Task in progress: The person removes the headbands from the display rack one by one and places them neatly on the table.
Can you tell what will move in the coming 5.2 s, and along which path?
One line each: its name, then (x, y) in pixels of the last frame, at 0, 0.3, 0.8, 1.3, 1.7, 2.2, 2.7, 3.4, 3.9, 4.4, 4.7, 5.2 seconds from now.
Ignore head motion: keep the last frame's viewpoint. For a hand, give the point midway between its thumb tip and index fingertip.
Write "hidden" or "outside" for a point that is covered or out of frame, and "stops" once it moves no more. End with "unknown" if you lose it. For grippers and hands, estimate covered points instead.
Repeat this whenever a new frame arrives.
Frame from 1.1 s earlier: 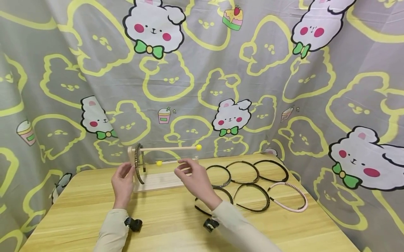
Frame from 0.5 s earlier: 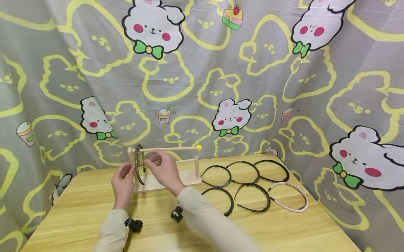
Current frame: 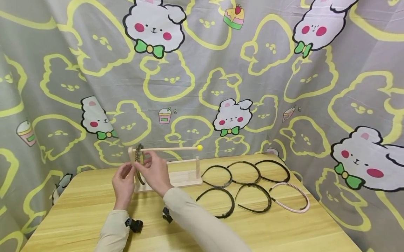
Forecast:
brown toothed headband: (138, 160) (139, 156) (145, 155) (162, 157) (182, 150) (200, 147) (213, 152) (212, 166) (195, 177) (188, 188) (182, 198) (180, 201)
right hand: (136, 158) (134, 157) (142, 156) (164, 152) (186, 148) (210, 148) (225, 154) (225, 170) (209, 181) (198, 192) (192, 198) (188, 204)

